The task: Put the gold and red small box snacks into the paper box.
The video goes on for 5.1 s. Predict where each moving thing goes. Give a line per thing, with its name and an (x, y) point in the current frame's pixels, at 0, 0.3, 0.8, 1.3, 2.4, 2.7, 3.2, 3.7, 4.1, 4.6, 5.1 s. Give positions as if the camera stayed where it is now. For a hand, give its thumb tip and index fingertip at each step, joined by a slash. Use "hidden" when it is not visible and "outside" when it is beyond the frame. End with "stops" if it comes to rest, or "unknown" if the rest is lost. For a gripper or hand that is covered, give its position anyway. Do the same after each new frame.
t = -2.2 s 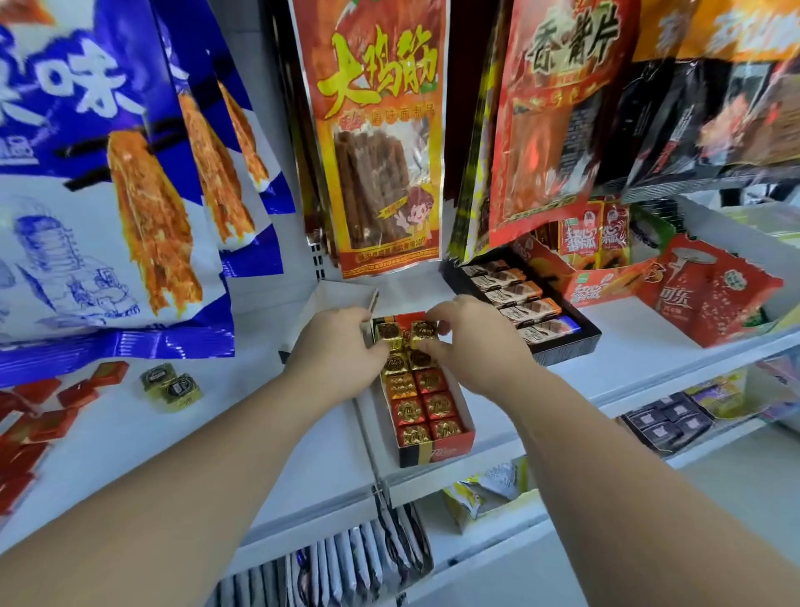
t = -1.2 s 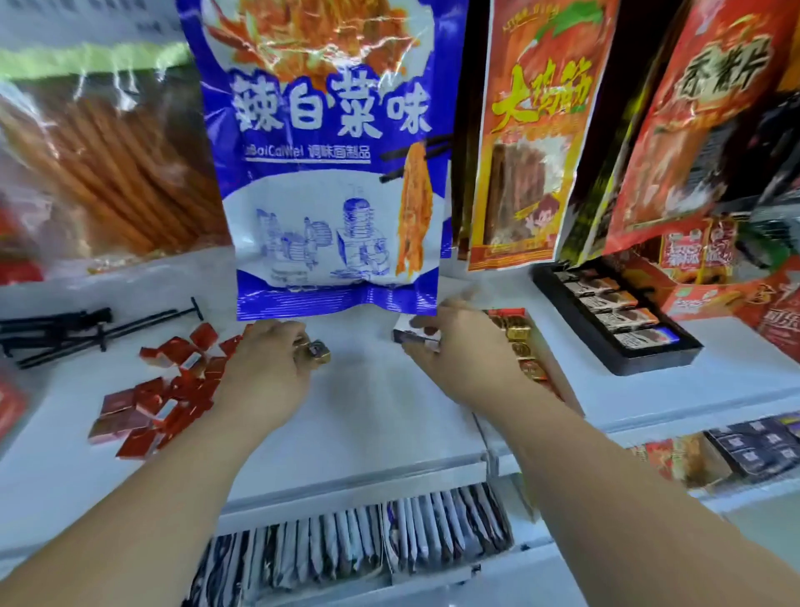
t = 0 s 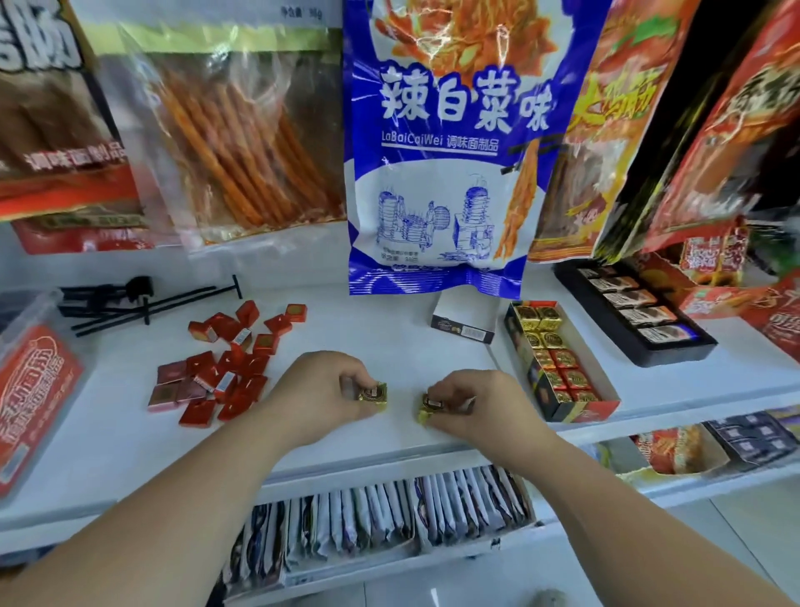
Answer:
red paper box of snacks: (559, 363) (559, 363) (559, 363) (559, 363) (559, 363) (559, 363) (559, 363) (563, 365) (567, 361) (575, 332) (570, 308)
gold small box snack: (374, 395) (388, 402) (398, 402) (400, 399) (536, 324) (532, 331) (544, 331) stops
gold small box snack: (430, 407) (432, 400) (433, 396) (436, 395) (636, 321) (634, 318) (615, 320) (617, 323) (736, 293) stops
left hand: (381, 406)/(377, 392) (390, 384)/(383, 396) (392, 365)/(397, 378) (407, 418)/(406, 391) (547, 332)/(535, 310) (538, 338)/(531, 320) (551, 338)/(528, 318) (583, 414)/(549, 338) (583, 415)/(578, 366) (607, 374)/(583, 337) (590, 338)/(583, 316)
right hand: (425, 417)/(429, 399) (434, 386)/(430, 396) (433, 368)/(434, 384) (444, 409)/(424, 380) (583, 330)/(584, 304) (576, 328)/(577, 301) (560, 332)/(555, 304) (565, 335)/(555, 315) (599, 335)/(599, 324) (671, 366)/(665, 342) (661, 363)/(652, 335)

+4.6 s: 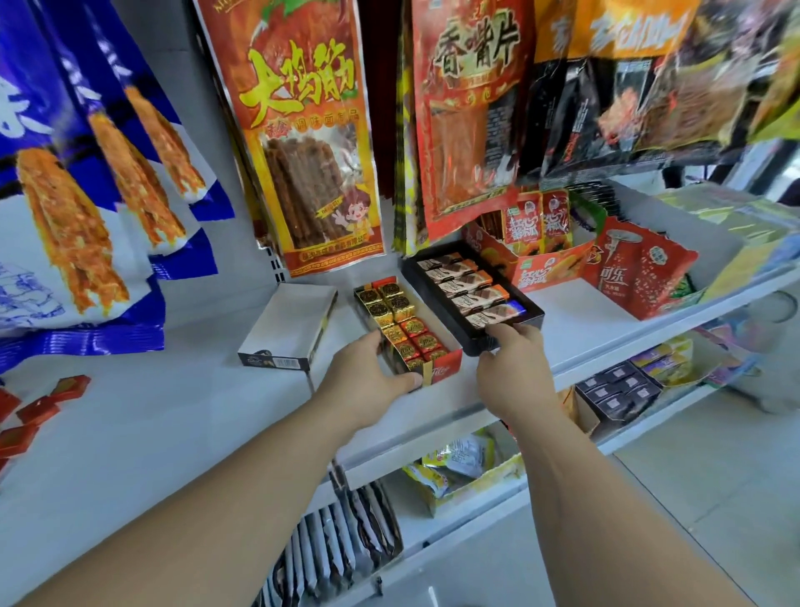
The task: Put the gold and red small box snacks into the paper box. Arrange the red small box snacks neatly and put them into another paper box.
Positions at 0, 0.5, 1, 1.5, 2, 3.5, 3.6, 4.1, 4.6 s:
red paper box of snacks: (406, 332) (409, 304) stops
shallow white paper box: (289, 325) (289, 325) (289, 325) (289, 325) (282, 333) (141, 409) stops
left hand: (424, 376)/(405, 338) (418, 335)/(410, 313) (419, 345)/(391, 312) (155, 467)/(142, 421) outside outside outside outside outside
right hand: (492, 349)/(488, 324) (484, 349)/(478, 319) (465, 335)/(473, 305) (262, 408)/(273, 360) (232, 393)/(260, 350) outside outside (4, 516)/(27, 506) outside

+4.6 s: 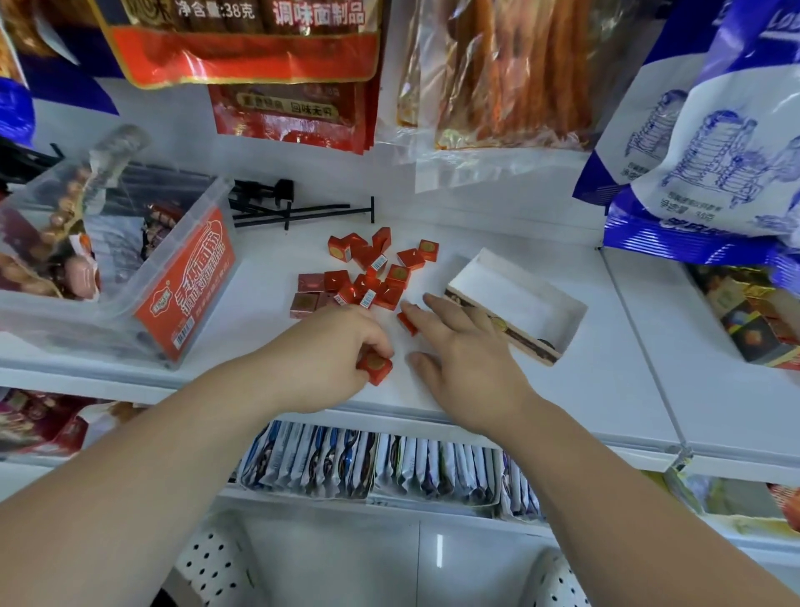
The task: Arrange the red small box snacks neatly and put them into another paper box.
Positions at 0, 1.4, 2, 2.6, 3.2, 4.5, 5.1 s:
shallow white paper box: (516, 304) (516, 304) (516, 304) (509, 303) (522, 326) (510, 328) (516, 323)
red small box snack: (374, 365) (417, 369) (432, 377) (441, 386) (454, 358) hidden hidden
red small box snack: (408, 322) (467, 378) (460, 373) (441, 372) (452, 344) (480, 357) (482, 362)
left hand: (371, 374)/(397, 352) (410, 379)/(441, 329) (442, 392)/(441, 358) (452, 397)/(451, 352) (460, 367)/(453, 355) (469, 390)/(483, 332) (478, 381)/(482, 326)
right hand: (412, 356)/(408, 305) (476, 376)/(469, 367) (453, 393)/(452, 363) (497, 345)/(500, 318) (506, 393)/(514, 350) (483, 392)/(484, 326) (478, 387)/(485, 349)

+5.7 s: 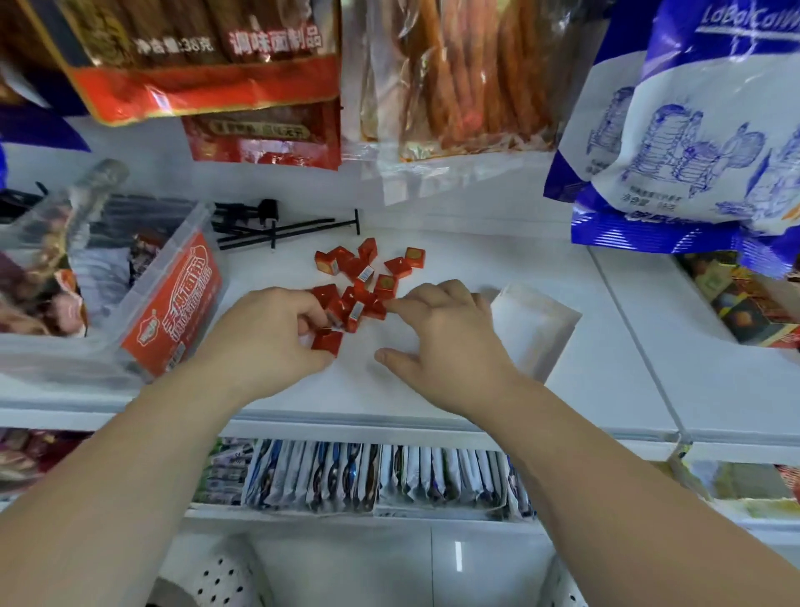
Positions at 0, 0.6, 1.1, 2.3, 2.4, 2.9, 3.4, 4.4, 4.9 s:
shallow white paper box: (531, 335) (531, 335) (531, 335) (531, 335) (531, 335) (531, 335) (531, 335) (502, 335) (503, 328)
red small box snack: (326, 342) (339, 353) (369, 364) (391, 383) (392, 382) (419, 369) (482, 343) hidden hidden
red small box snack: hidden (368, 338) (424, 362) (436, 387) (434, 388) (434, 364) (497, 339) (496, 369) (498, 367)
left hand: (336, 353)/(330, 333) (353, 366)/(345, 352) (369, 355)/(390, 355) (387, 394)/(416, 353) (403, 407)/(397, 356) (422, 391)/(425, 363) (487, 368)/(485, 338) (472, 383)/(467, 342) (479, 383)/(471, 343)
right hand: (378, 349)/(386, 300) (370, 349)/(374, 340) (427, 360)/(416, 353) (430, 399)/(433, 369) (435, 392)/(438, 381) (434, 384)/(431, 355) (494, 368)/(497, 339) (503, 377)/(488, 347) (507, 389)/(492, 346)

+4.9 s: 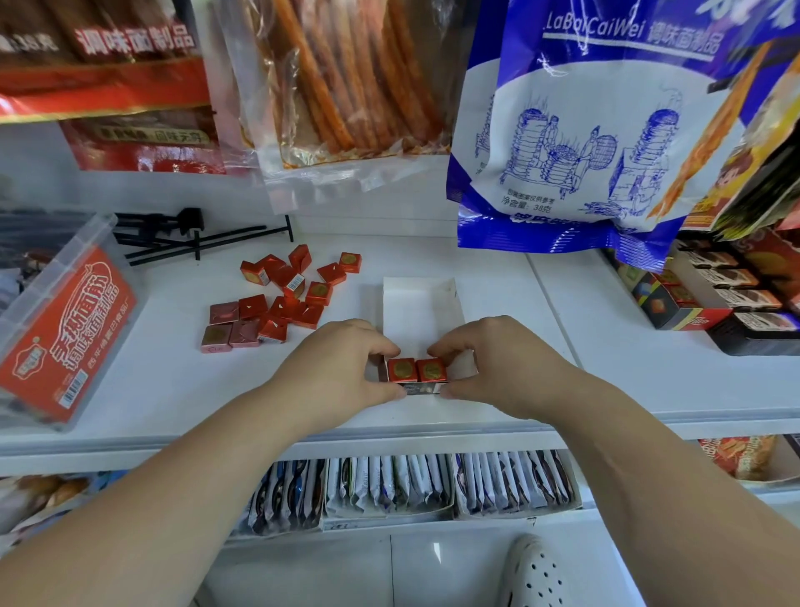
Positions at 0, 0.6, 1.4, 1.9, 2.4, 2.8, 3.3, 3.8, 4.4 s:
shallow white paper box: (422, 332) (427, 328) (402, 324) stops
red small box snack: hidden hidden (272, 331) (291, 354) (314, 390) (316, 387) (315, 394) (319, 390) (379, 357)
red small box snack: hidden hidden (286, 315) (308, 360) (346, 376) (352, 384) (353, 388) (344, 378) (389, 355)
left hand: (411, 387)/(404, 346) (416, 392)/(416, 337) (283, 349)/(284, 312) (302, 350)/(284, 358) (323, 373)/(337, 366) (320, 400)/(340, 367) (329, 417)/(315, 389) (322, 407)/(323, 381) (387, 383)/(384, 348)
right hand: (440, 391)/(425, 348) (426, 387)/(436, 334) (305, 345)/(311, 310) (330, 377)/(340, 364) (367, 359)/(348, 355) (359, 365)/(358, 358) (357, 393)/(360, 373) (351, 389)/(355, 368) (394, 383)/(387, 347)

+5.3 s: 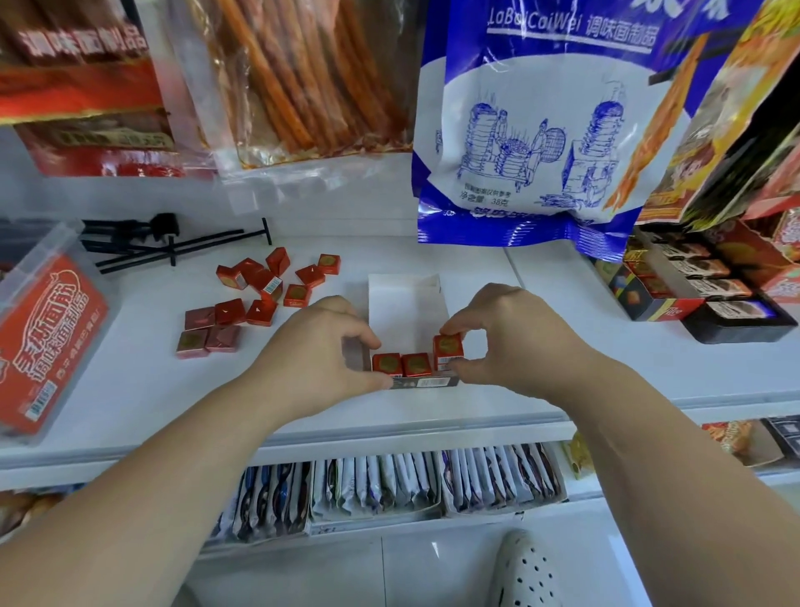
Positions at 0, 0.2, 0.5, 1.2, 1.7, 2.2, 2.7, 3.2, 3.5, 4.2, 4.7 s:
red small box snack: (261, 313) (261, 313) (261, 313) (261, 313) (261, 313) (269, 326) (286, 350) (313, 385) (303, 378) (311, 388) (328, 388)
red small box snack: (296, 295) (296, 295) (296, 295) (296, 295) (296, 295) (290, 297) (334, 355) (356, 391) (362, 388) (364, 392) (352, 380)
left hand: (397, 381)/(383, 344) (396, 380)/(383, 345) (394, 377)/(381, 343) (395, 369)/(386, 316) (255, 339)/(248, 306) (271, 343)/(269, 316) (276, 360)/(290, 328) (309, 359)/(323, 360) (298, 357)/(308, 355) (316, 408)/(328, 354) (339, 407)/(338, 383)
right hand: (440, 364)/(435, 335) (436, 365)/(426, 337) (438, 360)/(424, 341) (419, 372)/(428, 319) (292, 354)/(297, 302) (286, 338)/(288, 285) (340, 375)/(329, 362) (379, 399)/(360, 390) (335, 405)/(365, 363) (358, 407)/(354, 376) (348, 399)/(342, 371)

